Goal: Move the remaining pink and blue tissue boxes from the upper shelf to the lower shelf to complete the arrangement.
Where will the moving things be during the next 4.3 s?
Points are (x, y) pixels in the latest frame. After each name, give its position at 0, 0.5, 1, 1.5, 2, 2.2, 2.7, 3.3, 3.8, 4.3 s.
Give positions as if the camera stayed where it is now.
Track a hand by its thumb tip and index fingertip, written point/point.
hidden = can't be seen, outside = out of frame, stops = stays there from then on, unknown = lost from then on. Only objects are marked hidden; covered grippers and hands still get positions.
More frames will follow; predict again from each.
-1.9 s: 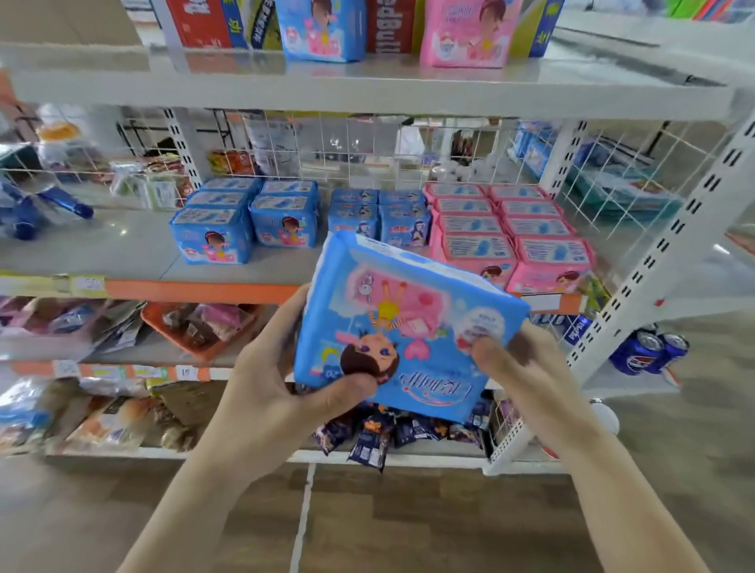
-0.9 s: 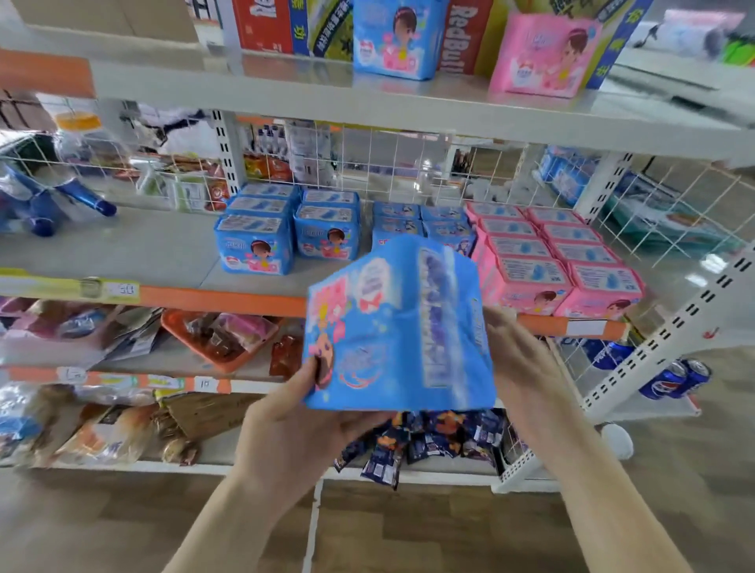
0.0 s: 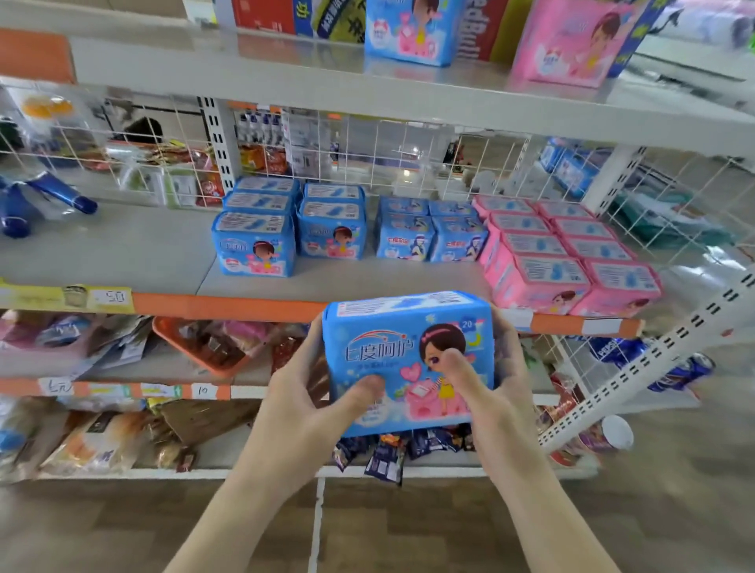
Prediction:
blue tissue pack with cartoon girl: (408, 362) (473, 323) (397, 282) (337, 263) (332, 250) (332, 246) (333, 244) (324, 243) stops
left hand: (389, 386)/(360, 318) (456, 349)/(430, 298) (372, 310)/(365, 277) (310, 274)/(304, 268) (309, 264)/(290, 270) (309, 265)/(285, 271) (302, 258)/(281, 269) (265, 249)/(264, 230) (266, 256)/(240, 203) (259, 250)/(242, 209)
right hand: (434, 357)/(465, 302) (521, 316)/(511, 288) (430, 285)/(427, 261) (364, 272)/(365, 255) (347, 262)/(363, 239) (350, 260)/(367, 238) (343, 255)/(373, 235) (324, 263)/(326, 234) (320, 250)/(356, 203) (318, 256)/(348, 201)

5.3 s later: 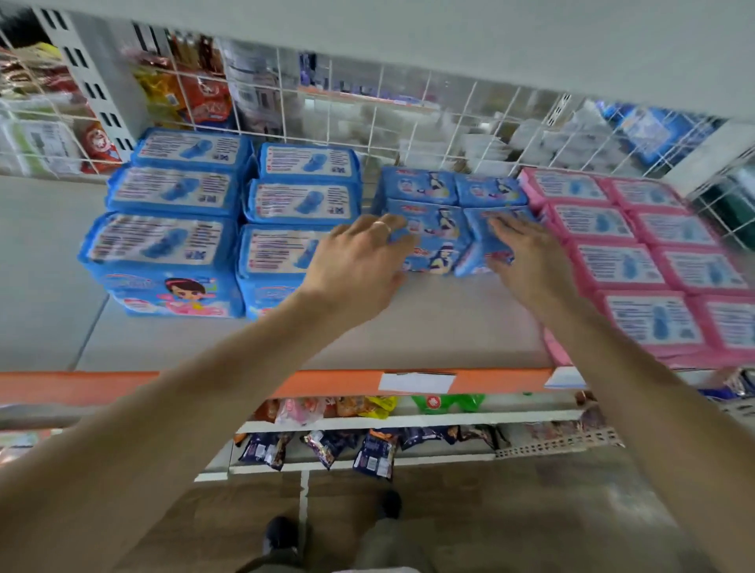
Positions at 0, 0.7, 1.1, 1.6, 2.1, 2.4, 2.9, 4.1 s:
left hand: (401, 270)/(415, 232) (415, 234)/(422, 205) (435, 261)/(433, 207) (508, 325)/(512, 253) (653, 382)/(645, 271) outside unknown
right hand: (489, 263)/(494, 219) (482, 242)/(486, 221) (486, 254)/(496, 212) (538, 323)/(569, 259) (723, 392)/(753, 286) outside unknown

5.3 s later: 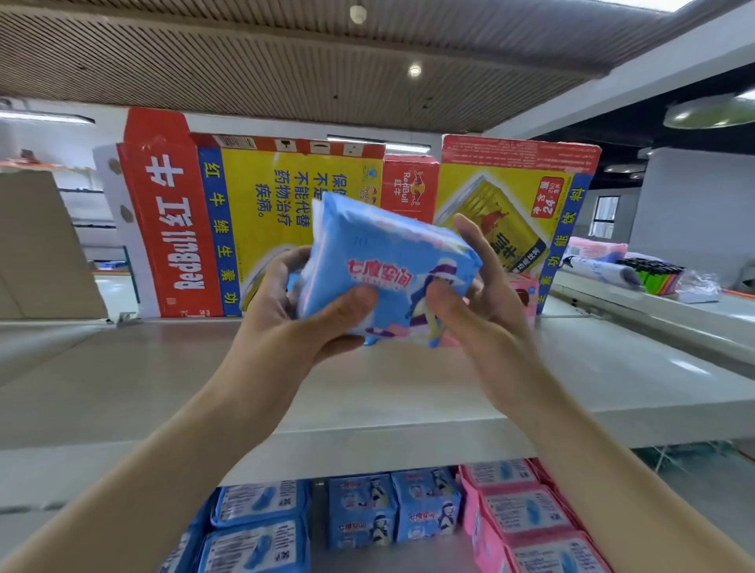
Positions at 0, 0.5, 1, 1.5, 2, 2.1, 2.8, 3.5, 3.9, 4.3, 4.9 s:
small light blue tissue pack with red lettering: (387, 272) (681, 538) outside outside outside outside outside outside outside outside outside
left hand: (368, 306)/(336, 257) outside/(496, 400) outside outside outside outside outside outside outside outside outside
right hand: (425, 296)/(449, 227) outside/(681, 367) outside outside outside outside outside outside outside outside outside

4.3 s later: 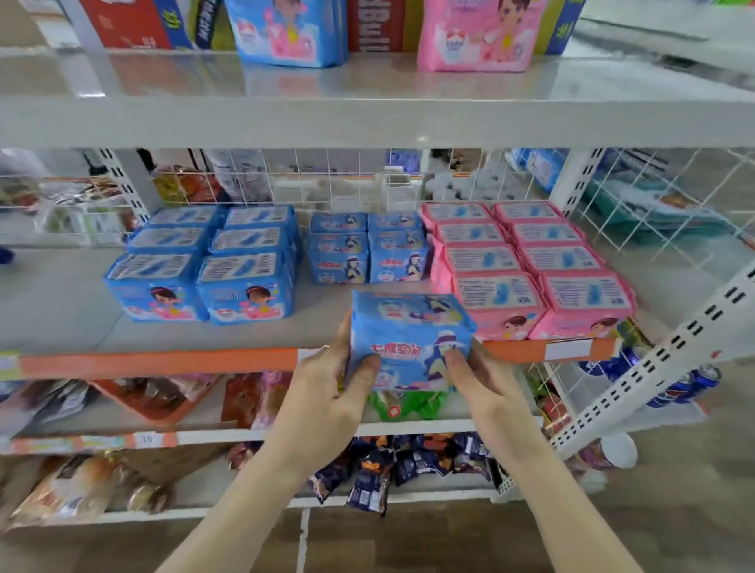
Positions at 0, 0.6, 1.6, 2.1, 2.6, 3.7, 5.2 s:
small light blue tissue pack with red lettering: (409, 340) (332, 307) (370, 310) (417, 314) (397, 301) (352, 304) (403, 269)
left hand: (381, 351)/(378, 324) (301, 320)/(315, 305) (345, 328)/(352, 317) (397, 331)/(399, 330) (378, 316)/(381, 303) (338, 335)/(319, 283) (393, 285)/(378, 266)
right hand: (446, 356)/(427, 341) (356, 313)/(347, 300) (399, 310)/(387, 315) (447, 312)/(434, 304) (424, 304)/(414, 296) (371, 322)/(381, 305) (394, 290)/(423, 270)

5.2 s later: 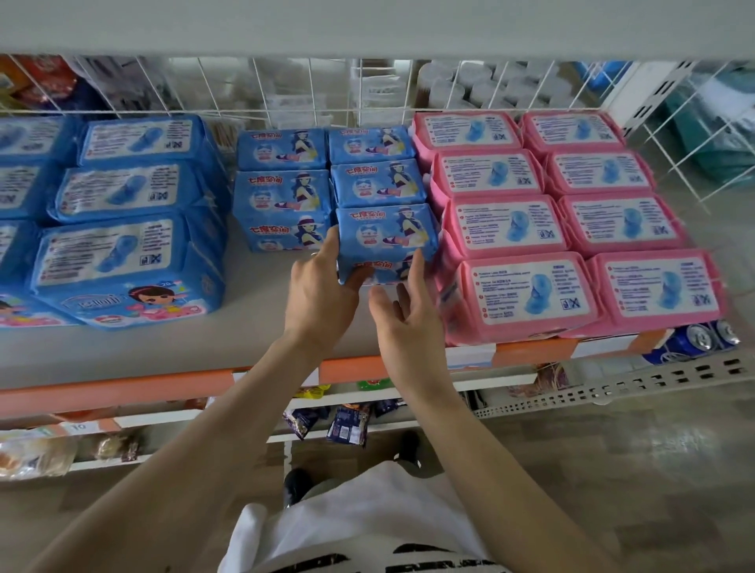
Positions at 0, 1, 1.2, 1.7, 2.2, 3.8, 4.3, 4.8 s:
pink tissue pack with cartoon girl: hidden hidden hidden hidden hidden hidden outside (555, 549)
left hand: (370, 262)/(347, 230) (345, 291)/(314, 235) (335, 322)/(317, 260) (303, 365)/(282, 286) outside unknown
right hand: (372, 283)/(417, 243) (351, 312)/(393, 253) (353, 340)/(390, 271) (339, 350)/(367, 269) outside unknown

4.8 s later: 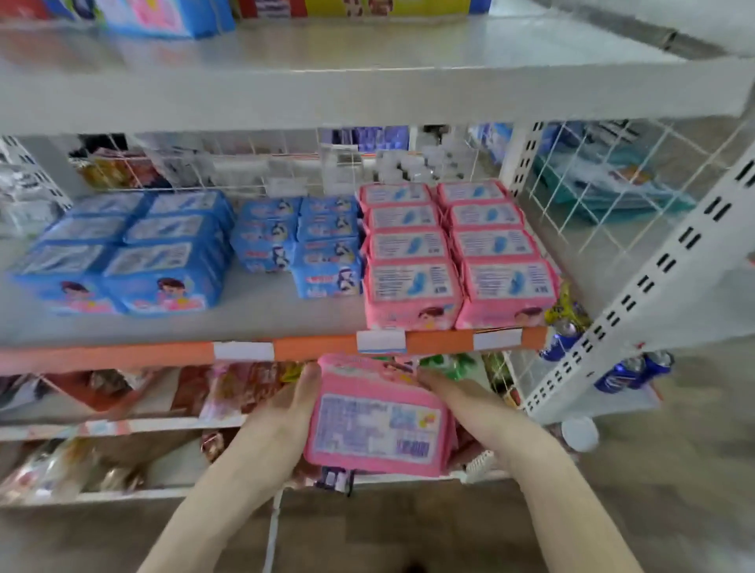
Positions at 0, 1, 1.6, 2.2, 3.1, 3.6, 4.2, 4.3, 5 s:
pink tissue pack with cartoon girl: (380, 416) (163, 479) (316, 467) (412, 455) (386, 313) (397, 260) (403, 183) (403, 173) (398, 162)
left hand: (318, 355)/(329, 394) (83, 552)/(117, 425) (263, 541)/(264, 432) (372, 458)/(367, 439) (356, 309)/(350, 297) (375, 269)/(363, 256) (396, 197)/(379, 188) (395, 188)/(379, 176) (384, 181)/(371, 183)
right hand: (414, 360)/(412, 409) (196, 532)/(253, 441) (346, 521)/(381, 425) (459, 456)/(465, 435) (412, 306)/(430, 345) (420, 291)/(435, 263) (397, 208)/(421, 171) (394, 198)/(417, 173) (397, 186)/(425, 160)

